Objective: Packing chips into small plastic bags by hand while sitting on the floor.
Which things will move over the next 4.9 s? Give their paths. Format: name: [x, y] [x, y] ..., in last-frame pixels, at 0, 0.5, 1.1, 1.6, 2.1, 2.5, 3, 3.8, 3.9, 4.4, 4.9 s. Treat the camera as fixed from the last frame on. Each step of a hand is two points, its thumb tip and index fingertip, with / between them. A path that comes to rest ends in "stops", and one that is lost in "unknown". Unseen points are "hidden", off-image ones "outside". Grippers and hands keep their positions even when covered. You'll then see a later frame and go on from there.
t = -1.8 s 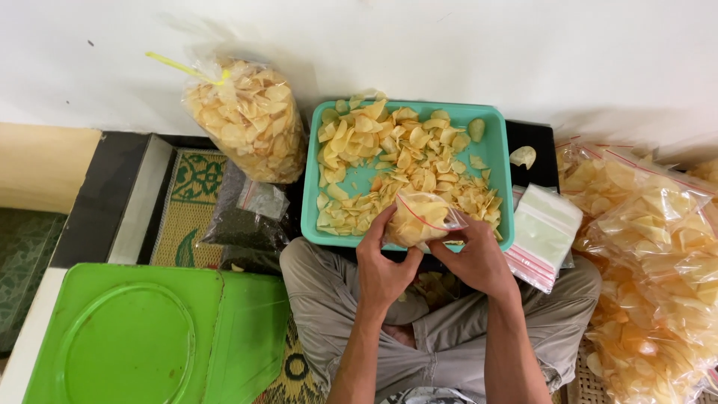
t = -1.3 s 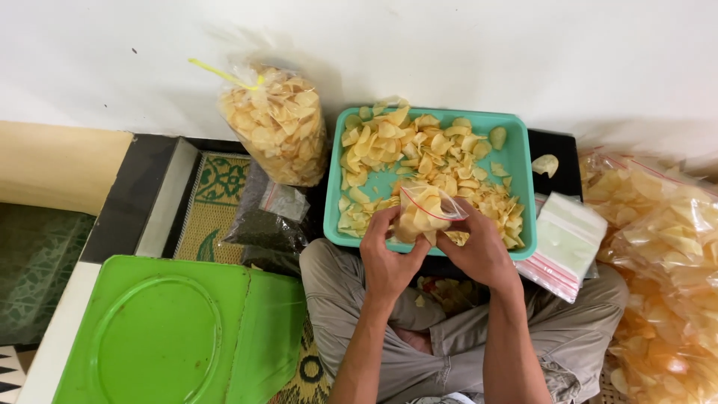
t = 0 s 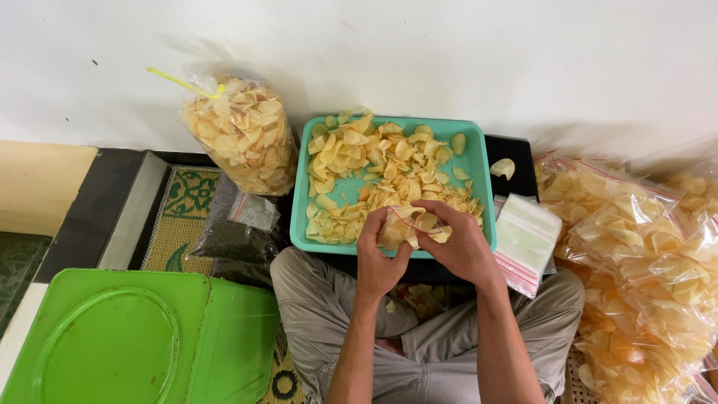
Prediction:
small zip bag filled with chips: [404, 228] [403, 229] [402, 228] [404, 229] [409, 231] [411, 235] [414, 237] [418, 252] [417, 250] [410, 257] [392, 210]
left hand: [408, 237]/[395, 203] [409, 238]/[395, 205] [417, 247]/[401, 212] [410, 240]/[399, 213] [417, 243]/[405, 221] [414, 245]/[407, 224] [419, 253]/[409, 222] [420, 247]/[415, 228] [416, 238]/[414, 231] [412, 239]/[408, 232] [386, 226]/[382, 231]
right hand: [419, 236]/[412, 203] [426, 229]/[424, 204] [426, 226]/[427, 230] [421, 235]/[417, 220] [440, 218]/[430, 222] [441, 227]/[435, 229] [442, 226]/[437, 237] [444, 231]/[436, 235] [443, 229]/[437, 235] [442, 232]/[437, 238] [414, 223]/[407, 224]

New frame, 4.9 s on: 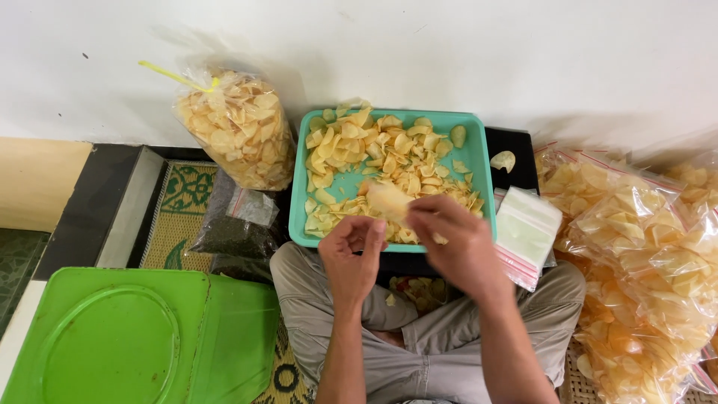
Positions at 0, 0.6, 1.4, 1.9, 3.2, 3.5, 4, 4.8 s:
small zip bag filled with chips: [390, 204] [359, 215] [372, 218] [387, 219] [379, 218] [386, 222] [386, 220] [390, 228]
left hand: [384, 221]/[380, 226] [352, 215]/[357, 230] [364, 217]/[369, 233] [369, 216]/[379, 234] [394, 227]/[399, 250] [375, 223]/[388, 244] [380, 225]/[391, 246] [394, 224]/[386, 228]
right hand: [413, 218]/[406, 218] [399, 232]/[397, 209] [421, 192]/[425, 192] [411, 233]/[420, 242] [398, 225]/[404, 228] [410, 219]/[403, 219] [402, 229]/[395, 228] [412, 233]/[398, 227]

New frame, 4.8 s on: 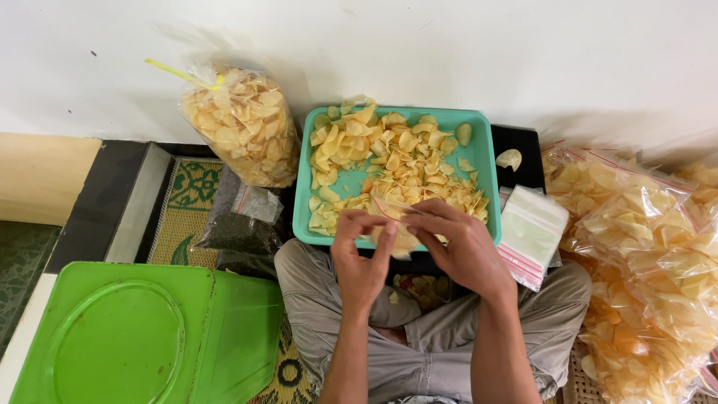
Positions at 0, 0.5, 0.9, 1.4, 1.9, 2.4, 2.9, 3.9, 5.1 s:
small zip bag filled with chips: [394, 227] [406, 249] [409, 250] [411, 265] [414, 268] [413, 267] [413, 268] [407, 270] [419, 281]
left hand: [398, 222]/[390, 226] [391, 225]/[399, 249] [401, 233]/[412, 235] [401, 244]/[398, 233] [394, 245]/[402, 243] [397, 242]/[404, 245] [401, 241]/[407, 242] [400, 247]/[399, 245] [415, 259]/[414, 254]
right hand: [416, 231]/[402, 225] [417, 236]/[407, 238] [431, 232]/[423, 228] [445, 250]/[454, 209] [444, 243]/[444, 241] [425, 245]/[421, 241] [415, 246]/[415, 242] [434, 243]/[437, 244] [426, 256]/[426, 254]

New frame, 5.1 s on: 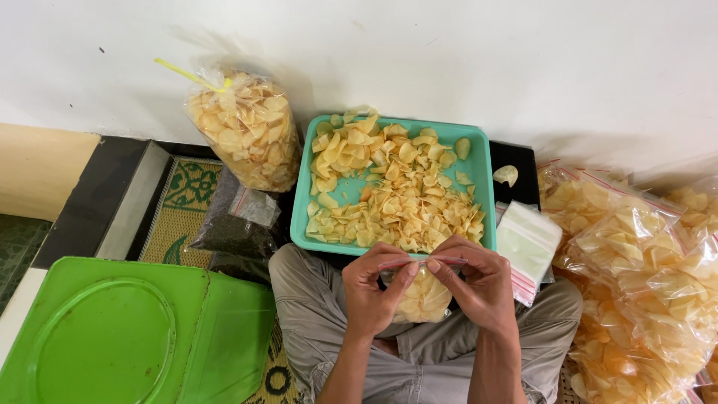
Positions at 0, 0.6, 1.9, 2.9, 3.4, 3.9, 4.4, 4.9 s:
small zip bag filled with chips: [420, 292] [421, 296] [418, 297] [433, 295] [425, 290] [427, 288] [452, 293] [488, 308]
left hand: [417, 269]/[416, 265] [419, 272]/[418, 260] [404, 257]/[407, 260] [414, 257]/[423, 261] [422, 258]/[423, 264] [416, 254]/[420, 258] [432, 260]/[438, 265] [471, 266]/[480, 274]
right hand: [428, 267]/[428, 265] [429, 263]/[428, 264] [440, 254]/[441, 256] [439, 256]/[440, 261] [432, 263]/[432, 263] [442, 252]/[441, 253] [459, 263]/[462, 256] [502, 261]/[497, 269]

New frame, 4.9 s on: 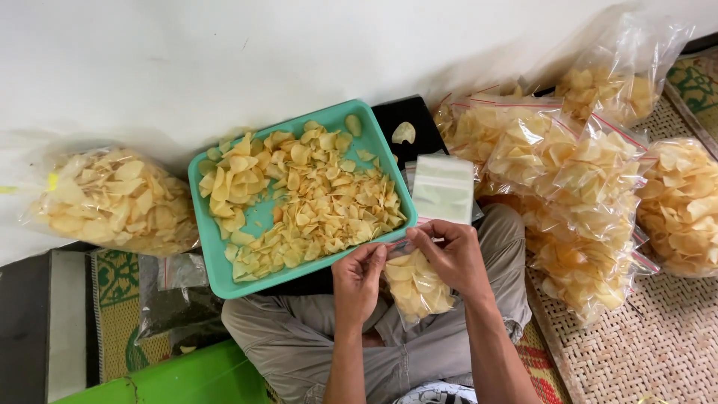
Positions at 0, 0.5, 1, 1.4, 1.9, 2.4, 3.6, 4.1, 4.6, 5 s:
small zip bag filled with chips: [415, 281] [406, 273] [397, 277] [397, 277] [394, 273] [399, 275] [476, 259] [498, 269] [547, 185] [539, 152]
left hand: [384, 248]/[397, 251] [366, 252]/[374, 250] [356, 251]/[363, 252] [356, 249]/[364, 253] [369, 251]/[370, 253] [373, 248]/[381, 255] [475, 220]/[480, 224] [510, 227]/[510, 231] [552, 207]/[531, 179] [555, 182]/[542, 150]
right hand: [409, 231]/[410, 240] [400, 219]/[398, 243] [390, 218]/[392, 248] [391, 218]/[397, 252] [380, 220]/[389, 254] [387, 230]/[387, 240] [506, 216]/[501, 235] [530, 229]/[529, 232] [573, 185]/[626, 163] [561, 167]/[573, 154]

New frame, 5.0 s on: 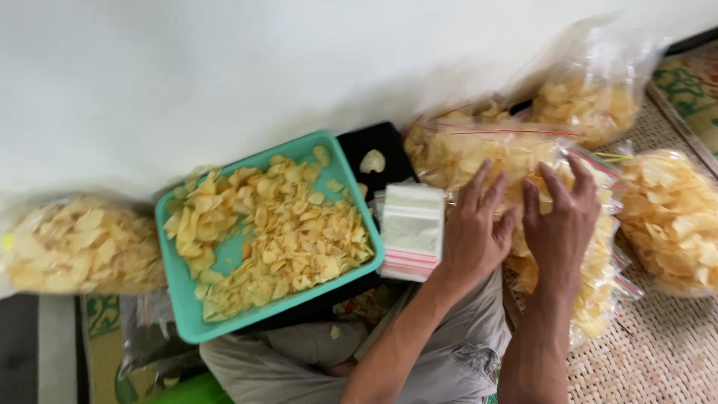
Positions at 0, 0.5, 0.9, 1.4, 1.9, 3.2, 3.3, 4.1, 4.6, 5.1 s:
small zip bag filled with chips: [510, 163] [474, 169] stops
empty clear zip bag: [411, 230] [411, 230] [405, 227] [402, 235] [303, 257] [284, 265] stops
left hand: [516, 207]/[502, 172] [386, 268]/[385, 263] [379, 274]/[377, 268] [374, 280]/[371, 272] [286, 302]/[297, 301] [282, 299]/[277, 302] [287, 299]/[280, 304] [289, 305]/[283, 299] [292, 307]/[281, 299] [287, 300]/[280, 304]
right hand: [528, 183]/[540, 169] [416, 239]/[409, 226] [404, 277]/[395, 258] [415, 256]/[407, 245] [320, 333]/[278, 280] [278, 299]/[272, 301] [279, 299]/[273, 301] [278, 300]/[274, 299] [287, 295]/[283, 296] [286, 295]/[281, 300]

